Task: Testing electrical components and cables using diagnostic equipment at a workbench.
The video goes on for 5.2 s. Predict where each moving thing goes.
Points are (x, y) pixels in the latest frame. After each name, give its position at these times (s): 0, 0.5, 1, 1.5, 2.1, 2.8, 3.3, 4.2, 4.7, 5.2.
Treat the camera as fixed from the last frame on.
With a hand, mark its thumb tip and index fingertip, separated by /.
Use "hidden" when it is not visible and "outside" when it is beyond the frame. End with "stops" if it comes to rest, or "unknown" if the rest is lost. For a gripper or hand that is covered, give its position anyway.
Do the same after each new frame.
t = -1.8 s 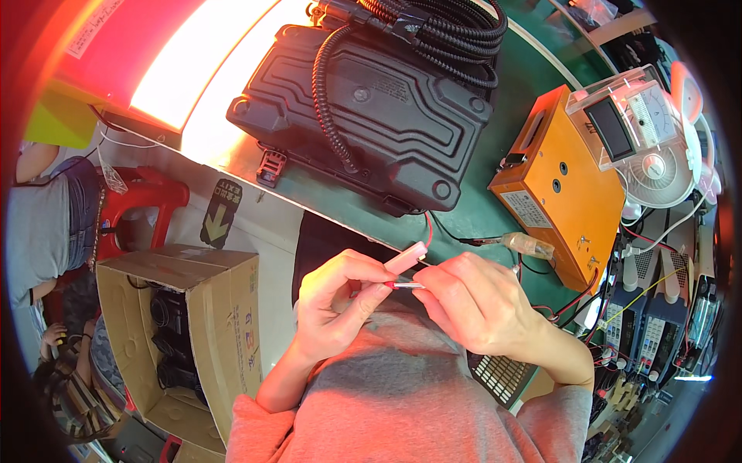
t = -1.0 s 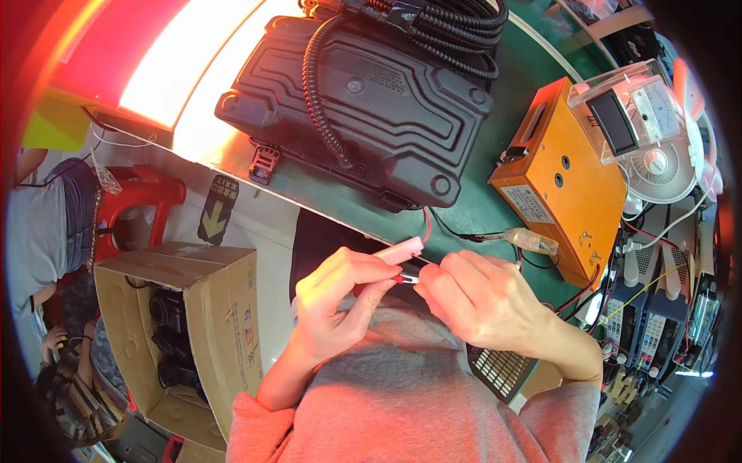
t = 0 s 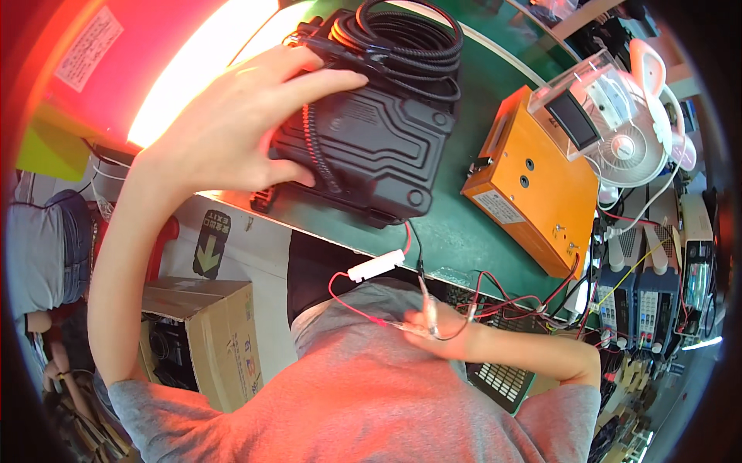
black plastic case with solar panel: (362, 145) (442, 168) (453, 172) (417, 163) (414, 165) (412, 162) (410, 164) (414, 165) (419, 160) (378, 132)
coiled black corrugated cable: (400, 49) (406, 52) (410, 54) (419, 51) (427, 55) (421, 48) (417, 57) (420, 53) (415, 51) (399, 50)
left hand: (291, 165)/(370, 68) (375, 196)/(407, 89) (374, 205)/(401, 105) (367, 215)/(413, 96) (358, 213)/(411, 90) (351, 221)/(407, 77) (360, 211)/(381, 75) (368, 215)/(396, 82) (375, 216)/(396, 87) (427, 164)/(417, 27)
right hand: (414, 339)/(407, 325) (407, 257)/(414, 233) (399, 255)/(403, 243) (557, 246)/(575, 210) (558, 273)/(582, 254) (570, 255)/(586, 241) (357, 281)/(367, 258) (372, 275)/(394, 266) (557, 175)/(560, 145) (427, 114)/(423, 65)

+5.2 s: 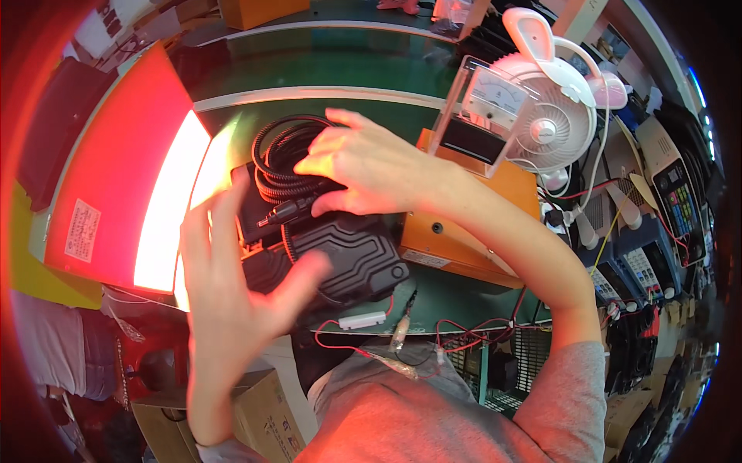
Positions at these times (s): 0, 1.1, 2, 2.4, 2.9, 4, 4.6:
coiled black corrugated cable: (292, 162) (416, 134) (389, 136) (400, 141) (392, 143) (400, 146) (281, 97)
left hand: (321, 267)/(265, 175) (445, 197)/(433, 158) (430, 204)/(422, 180) (446, 213)/(421, 194) (442, 220)/(408, 197) (442, 212)/(427, 178) (399, 98)/(367, 109)
right hand: (325, 214)/(310, 171) (511, 266)/(512, 251) (510, 263)/(512, 252) (509, 260)/(514, 237) (502, 276)/(512, 245) (486, 279)/(495, 242) (462, 276)/(465, 223)

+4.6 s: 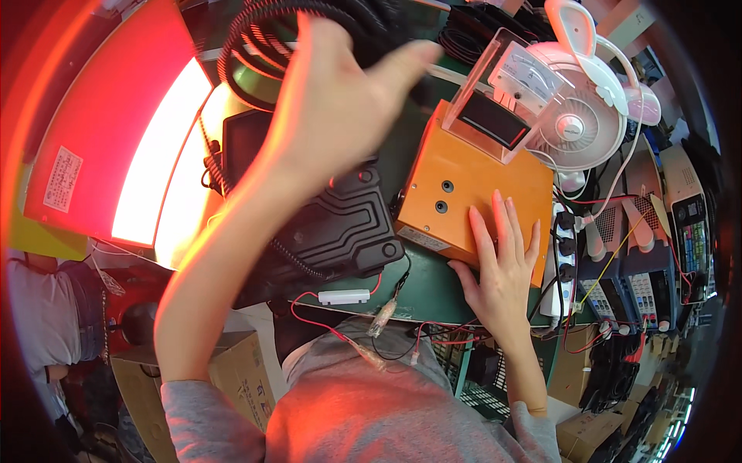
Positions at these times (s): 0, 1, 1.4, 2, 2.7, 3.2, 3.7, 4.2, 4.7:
black plastic case with solar panel: (325, 226) (311, 225) (314, 221) (241, 254) (225, 218) (176, 169) (198, 196) (241, 242) (241, 242)
coiled black corrugated cable: (296, 41) (285, 80) (285, 80) (285, 80) (313, 106) (346, 88) (335, 96) (325, 103) (325, 103)
red wire with white fuse holder: (344, 296) (344, 296) (344, 296) (315, 311) (303, 244) (233, 190) (266, 207) (313, 292) hidden
alligator clip on black test lead: (383, 316) (383, 316) (383, 316) (383, 316) (383, 316) (383, 316) (383, 316) (383, 316) (400, 278)
left hand: (430, 57)/(390, 64) (283, 272)/(236, 175) (239, 196)/(253, 198) (148, 267)/(176, 243) (153, 250)/(170, 227) (124, 198)/(132, 186) (128, 218)/(144, 203) (184, 291)/(166, 276) (353, 263)/(361, 240)
right hand: (462, 265)/(477, 210) (427, 302)/(428, 294) (486, 202)/(481, 180) (461, 256)/(473, 202) (323, 125)/(353, 121) (267, 127)/(277, 124) (311, 108)/(306, 90) (384, 311)/(389, 282) (391, 281)/(394, 265)

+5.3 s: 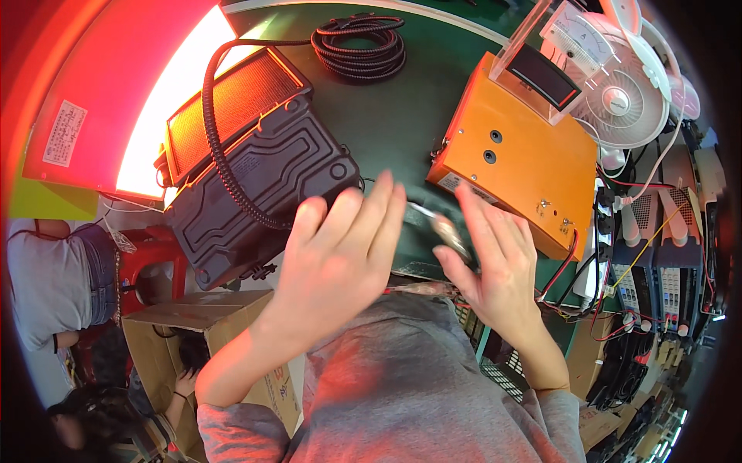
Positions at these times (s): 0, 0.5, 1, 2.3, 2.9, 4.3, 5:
black plastic case with solar panel: (261, 185) (261, 185) (261, 185) outside outside stops
coiled black corrugated cable: (359, 49) (359, 49) (359, 49) outside outside stops
red wire with white fuse holder: hidden (348, 248) (349, 251) outside outside hidden hidden
alligator clip on red test lead: (427, 288) (384, 294) hidden (391, 235) stops
alligator clip on black test lead: (448, 231) (394, 185) stops
black plastic case with solar panel: hidden hidden outside outside outside outside (294, 109)
left hand: (373, 242)/(381, 211) (360, 299)/(358, 286) (315, 318)/(286, 300) outside outside (191, 33)/(220, 7) (233, 46)/(272, 57)
right hand: (446, 244)/(462, 203) (395, 305)/(391, 280) (429, 253)/(444, 213) outside outside unknown

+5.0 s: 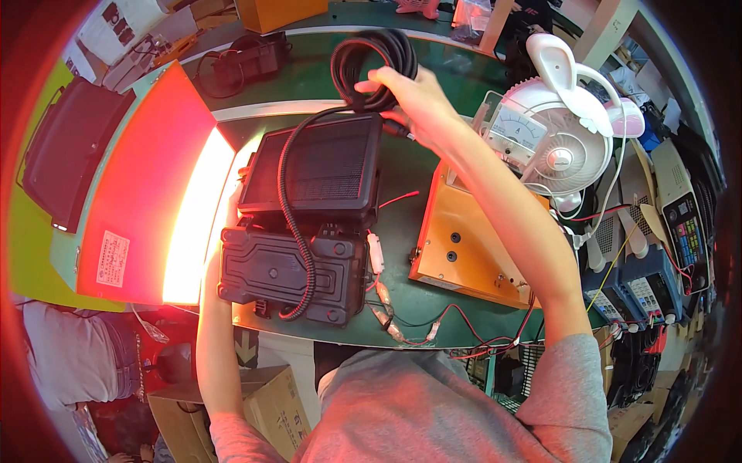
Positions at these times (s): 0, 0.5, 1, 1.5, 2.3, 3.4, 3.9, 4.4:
alligator clip on black test lead: (383, 294) (383, 294) (383, 294) (391, 276) (419, 282) (392, 304) stops
coiled black corrugated cable: (373, 69) (335, 89) (340, 112) stops
red wire with white fuse holder: (376, 252) (379, 220) stops
left hand: (237, 173)/(270, 178) (227, 174)/(234, 180) (366, 314)/(380, 292) (367, 321)/(371, 304) (384, 314)/(392, 299) (382, 309)/(380, 298) stops
right hand: (371, 70)/(370, 74) (350, 60)/(340, 72) (398, 298)/(402, 267) (387, 311)/(395, 270) (427, 282)/(408, 285) (401, 321)/(402, 295) (398, 323)/(407, 298) (400, 324)/(405, 306)

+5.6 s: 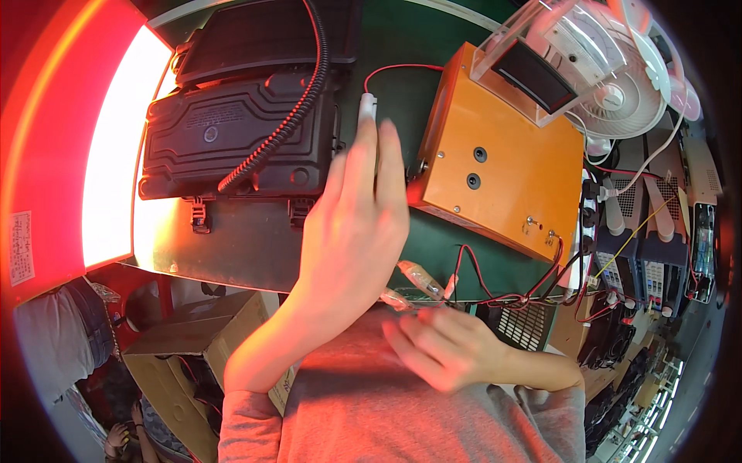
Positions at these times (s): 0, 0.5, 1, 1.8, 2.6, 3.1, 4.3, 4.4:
alligator clip on red test lead: (397, 301) (379, 340) (406, 344) (466, 275) (412, 274) (410, 276) (423, 318) (423, 318)
black plastic case with solar panel: (246, 125) (246, 125) (246, 125) (246, 125) (246, 125) (246, 125) (246, 125) (259, 132)
red wire with white fuse holder: (368, 110) (379, 114) (403, 60) (363, 237) (346, 232) (343, 233) (322, 251) (322, 251)
left hand: (375, 187)/(390, 130) (365, 149)/(356, 126) (373, 93)/(372, 75) (387, 288)/(392, 285) (377, 273)/(386, 265) (374, 274)/(383, 264) (203, 201)/(201, 104) (206, 190)/(224, 69)
right hand: (397, 353)/(392, 331) (391, 343)/(377, 328) (419, 349)/(407, 342) (448, 282)/(452, 256) (422, 276)/(416, 263) (423, 277)/(416, 262) (463, 377)/(449, 368) (438, 339)/(433, 334)

